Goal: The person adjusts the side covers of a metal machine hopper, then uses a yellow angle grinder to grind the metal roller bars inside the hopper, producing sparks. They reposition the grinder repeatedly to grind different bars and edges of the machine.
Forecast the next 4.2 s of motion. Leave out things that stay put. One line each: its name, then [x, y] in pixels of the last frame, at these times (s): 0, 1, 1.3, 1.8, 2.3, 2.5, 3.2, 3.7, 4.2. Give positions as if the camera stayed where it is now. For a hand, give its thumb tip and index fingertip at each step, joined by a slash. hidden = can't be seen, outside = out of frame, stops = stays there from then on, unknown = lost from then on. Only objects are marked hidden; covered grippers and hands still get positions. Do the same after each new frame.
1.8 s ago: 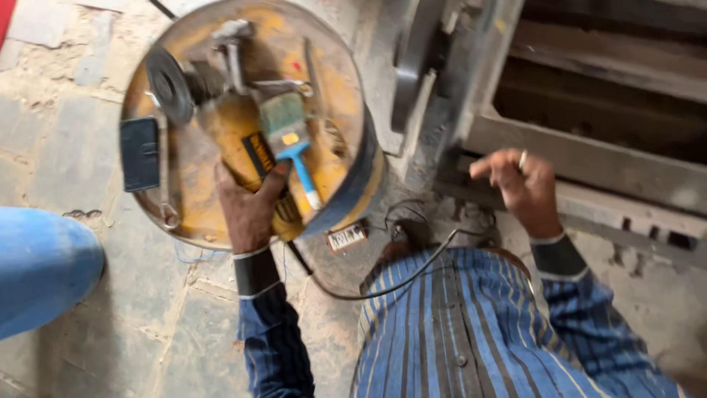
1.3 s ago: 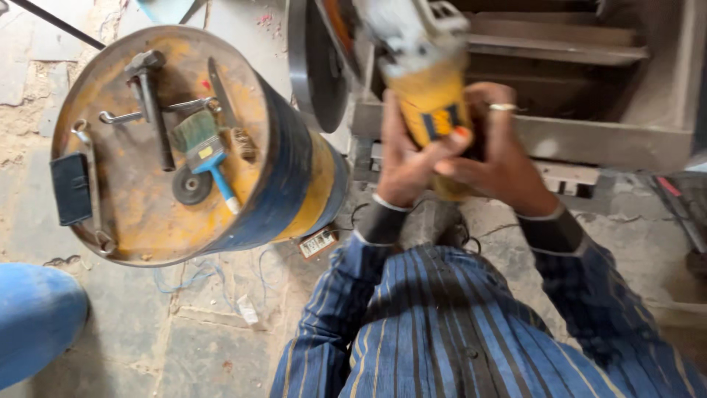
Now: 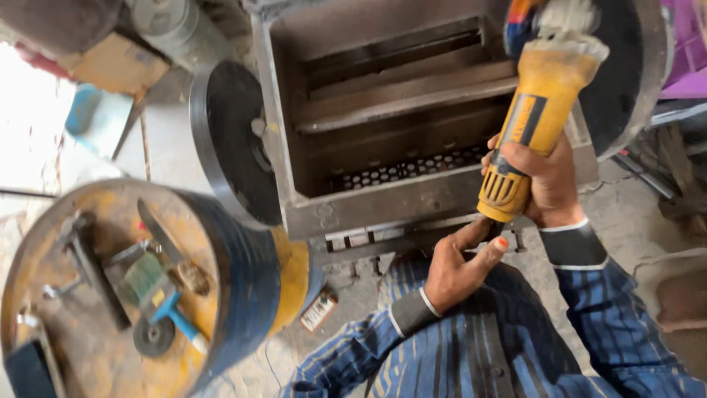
yellow angle grinder: [538, 108] [541, 111] [525, 134] [480, 153] [455, 157] [486, 155] [540, 148] [459, 153] [510, 146]
left hand: [500, 241]/[495, 219] [499, 191]/[504, 179] [507, 154]/[555, 126] [480, 154]/[498, 131] [450, 153]/[468, 127] [480, 155]/[502, 127] [531, 149]/[564, 123] [455, 151]/[472, 120] [505, 147]/[529, 113]
right hand: [510, 149]/[510, 128] [516, 148]/[526, 135] [518, 171]/[517, 151] [490, 165]/[482, 151] [466, 164]/[462, 167] [494, 165]/[488, 161] [552, 156]/[541, 164] [470, 163]/[463, 165] [517, 157]/[510, 167]

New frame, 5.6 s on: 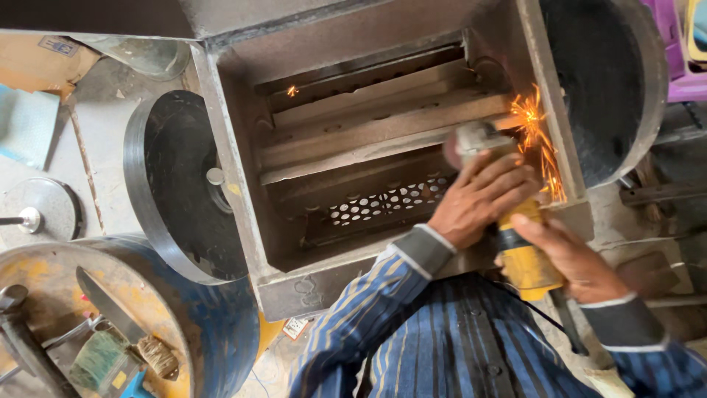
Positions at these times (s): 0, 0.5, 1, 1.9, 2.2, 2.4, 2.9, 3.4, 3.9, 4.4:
yellow angle grinder: [510, 206] [460, 213] [523, 204] [507, 209] [464, 214] [432, 219] [501, 213] [441, 215] [489, 215] [447, 216]
left hand: [503, 206]/[538, 178] [451, 213]/[473, 184] [512, 209]/[545, 181] [502, 212]/[530, 185] [458, 215]/[478, 185] [429, 222]/[441, 189] [496, 217]/[523, 188] [437, 220]/[449, 186] [483, 218]/[507, 189] [442, 221]/[456, 188]
right hand: [516, 220]/[504, 217] [470, 229]/[462, 211] [531, 222]/[516, 214] [519, 231]/[509, 211] [467, 233]/[462, 212] [441, 238]/[439, 203] [511, 235]/[509, 207] [454, 237]/[448, 205] [495, 233]/[493, 203] [454, 235]/[449, 203]

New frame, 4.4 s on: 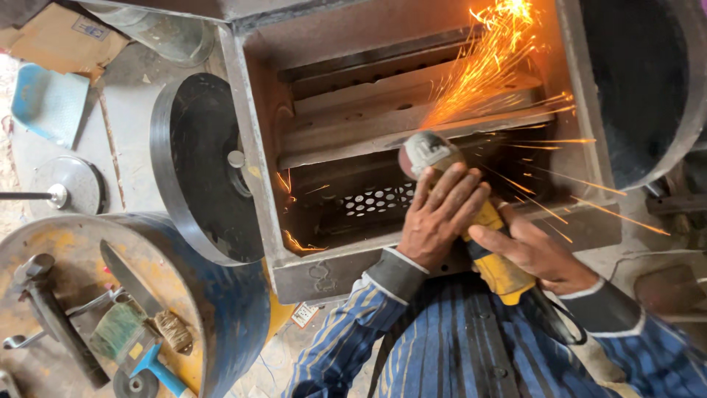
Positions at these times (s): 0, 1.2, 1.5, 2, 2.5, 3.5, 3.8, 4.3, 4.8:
yellow angle grinder: [472, 212] [483, 199] [564, 194] [453, 202] [568, 195] [564, 207] [530, 209] [557, 209] [560, 211]
left hand: [466, 217]/[484, 184] [478, 193]/[499, 161] [555, 195]/[592, 165] [445, 199]/[464, 166] [558, 198]/[599, 170] [559, 212]/[596, 186] [525, 210]/[558, 183] [550, 214]/[588, 188] [553, 215]/[589, 188]
right hand: [478, 232]/[473, 200] [498, 214]/[487, 211] [570, 205]/[556, 213] [470, 215]/[462, 197] [578, 208]/[562, 211] [571, 227]/[561, 217] [547, 229]/[536, 207] [566, 232]/[556, 213] [569, 232]/[562, 203]

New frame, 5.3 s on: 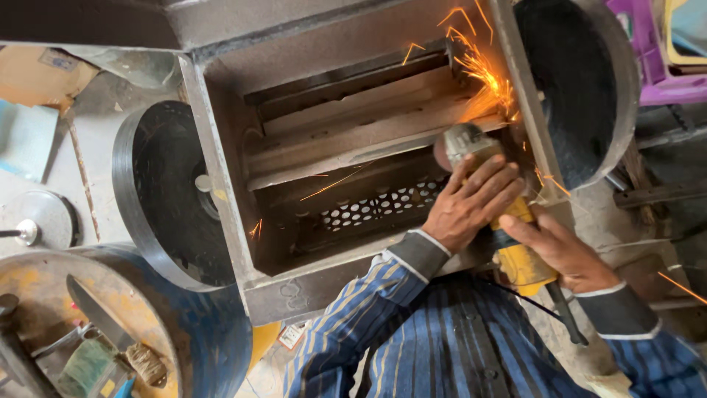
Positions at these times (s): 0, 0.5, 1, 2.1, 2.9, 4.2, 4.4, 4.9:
yellow angle grinder: [499, 203] [500, 206] [521, 198] [453, 196] [360, 202] [417, 202] [353, 208] [398, 205]
left hand: [494, 206]/[520, 179] [493, 206]/[520, 178] [511, 202]/[543, 173] [445, 194]/[464, 162] [355, 203]/[357, 167] [414, 201]/[426, 171] [350, 208]/[352, 175] [394, 201]/[401, 171]
right hand: [511, 221]/[503, 207] [516, 219]/[502, 210] [531, 209]/[518, 208] [465, 205]/[455, 197] [363, 209]/[365, 203] [433, 216]/[429, 209] [358, 217]/[361, 212] [407, 215]/[406, 206]

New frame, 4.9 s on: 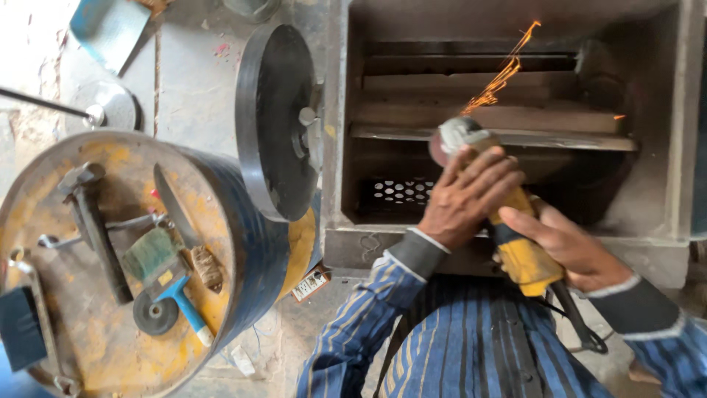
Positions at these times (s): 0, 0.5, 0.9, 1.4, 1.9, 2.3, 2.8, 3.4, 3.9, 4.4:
yellow angle grinder: [498, 201] [510, 205] [443, 184] [536, 211] [452, 194] [471, 204] [537, 218] [452, 191] [534, 219] [456, 197]
left hand: [496, 197]/[519, 168] [507, 204]/[534, 177] [438, 183]/[455, 152] [531, 213]/[566, 186] [451, 192]/[466, 163] [470, 202]/[490, 173] [533, 220]/[569, 195] [450, 189]/[468, 158] [529, 224]/[561, 195] [454, 197]/[473, 167]
right hand: [510, 214]/[498, 206] [522, 221]/[510, 209] [452, 195]/[447, 195] [550, 226]/[540, 212] [458, 208]/[453, 202] [478, 220]/[474, 202] [546, 236]/[537, 218] [459, 207]/[454, 196] [543, 238]/[536, 231] [471, 214]/[464, 192]

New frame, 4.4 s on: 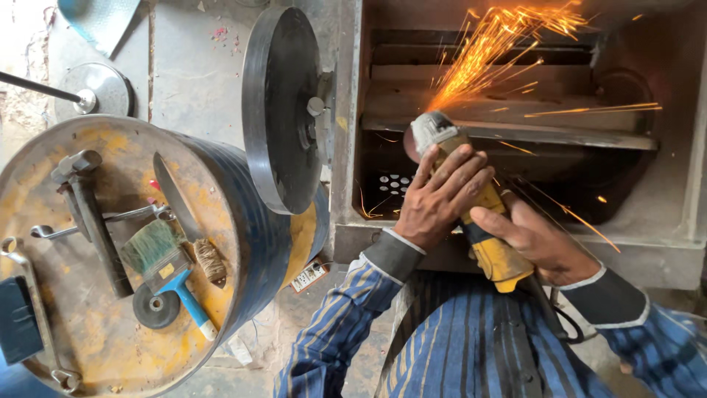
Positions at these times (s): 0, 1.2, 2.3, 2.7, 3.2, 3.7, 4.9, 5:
yellow angle grinder: [470, 196] [495, 205] [490, 212] [551, 226] [488, 203] [538, 222] [541, 222] [513, 213]
left hand: [467, 196]/[488, 166] [493, 205]/[520, 176] [489, 212]/[511, 180] [547, 232]/[586, 200] [485, 202]/[509, 172] [533, 238]/[566, 198] [543, 220]/[579, 193] [510, 215]/[539, 186]
right hand: [487, 215]/[477, 190] [504, 226]/[497, 203] [494, 231]/[487, 210] [567, 248]/[555, 220] [495, 219]/[490, 194] [554, 276]/[542, 232] [553, 241]/[540, 223] [523, 230]/[513, 216]

